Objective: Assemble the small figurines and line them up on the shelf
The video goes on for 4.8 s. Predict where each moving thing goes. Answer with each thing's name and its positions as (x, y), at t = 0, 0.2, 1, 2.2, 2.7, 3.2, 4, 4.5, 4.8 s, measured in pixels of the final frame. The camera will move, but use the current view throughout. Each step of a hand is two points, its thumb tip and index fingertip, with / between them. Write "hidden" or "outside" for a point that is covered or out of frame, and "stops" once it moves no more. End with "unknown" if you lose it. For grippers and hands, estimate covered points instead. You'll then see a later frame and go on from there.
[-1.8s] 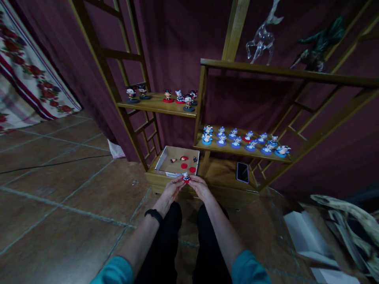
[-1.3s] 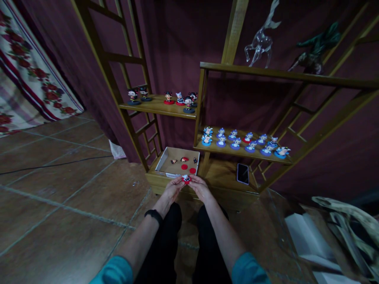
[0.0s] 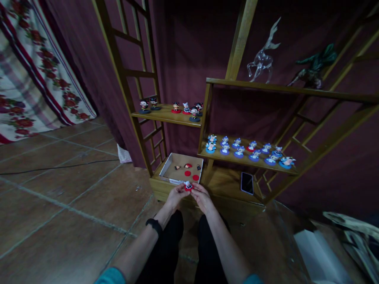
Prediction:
white cat figurine on red base: (188, 186) (186, 186) (173, 156) (160, 109) (161, 110) (162, 111) (160, 108) stops
left hand: (191, 193)/(190, 185) (189, 193)/(188, 185) (174, 164)/(175, 155) (159, 113)/(160, 108) unknown
right hand: (193, 192)/(194, 185) (191, 192)/(192, 185) (177, 161)/(180, 155) (159, 115)/(159, 114) unknown

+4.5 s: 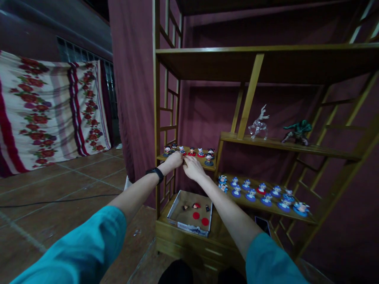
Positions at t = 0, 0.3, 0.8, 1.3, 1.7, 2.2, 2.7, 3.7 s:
left hand: (183, 159)/(183, 160) (183, 158)/(183, 159) (183, 158)/(182, 160) (179, 160)/(182, 158) (181, 165)/(184, 160) (183, 167)/(182, 160) (187, 185)/(191, 175) (198, 207)/(200, 203)
right hand: (185, 165)/(183, 160) (194, 196)/(186, 188) (217, 260)/(207, 253) (219, 268)/(209, 264) (219, 270)/(208, 264) (219, 269)/(207, 265) (218, 267)/(208, 262) (202, 228)/(197, 228)

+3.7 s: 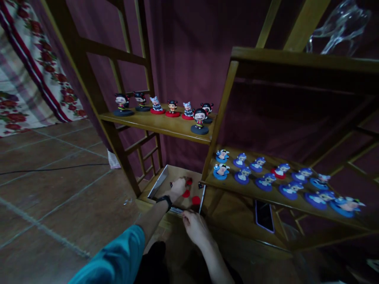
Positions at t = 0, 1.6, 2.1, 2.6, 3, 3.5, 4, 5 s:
round red base: (189, 181) (187, 201) (193, 204) (192, 203) (192, 206) (195, 210) stops
small black-haired figurine: (172, 185) (172, 185) (174, 183) (176, 184) (180, 200) (185, 205) stops
left hand: (187, 187)/(190, 182) (189, 205)/(190, 197) (173, 187)/(173, 182) (179, 188)/(179, 185) (186, 203)/(186, 195) (188, 209)/(190, 204) stops
right hand: (186, 219)/(181, 217) (190, 202)/(189, 199) (193, 206)/(194, 204) (194, 203)/(194, 200) (197, 202)/(193, 202) (197, 206)/(194, 206) (198, 207)/(194, 204) (196, 209)/(196, 202)

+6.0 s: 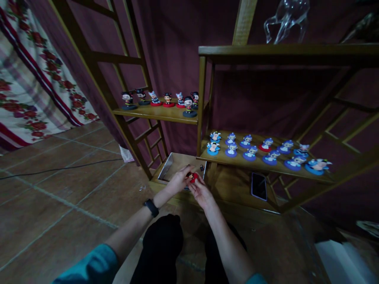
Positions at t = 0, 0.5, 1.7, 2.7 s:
round red base: (194, 178) (191, 181) (187, 186) (185, 201)
small black-haired figurine: (190, 176) (188, 177) (187, 181) (188, 196)
left hand: (192, 178)/(195, 169) (191, 181)/(190, 180) (185, 186)/(185, 186) (188, 199)/(186, 198)
right hand: (196, 180)/(197, 174) (193, 183)/(194, 175) (188, 188)/(189, 183) (186, 200)/(190, 199)

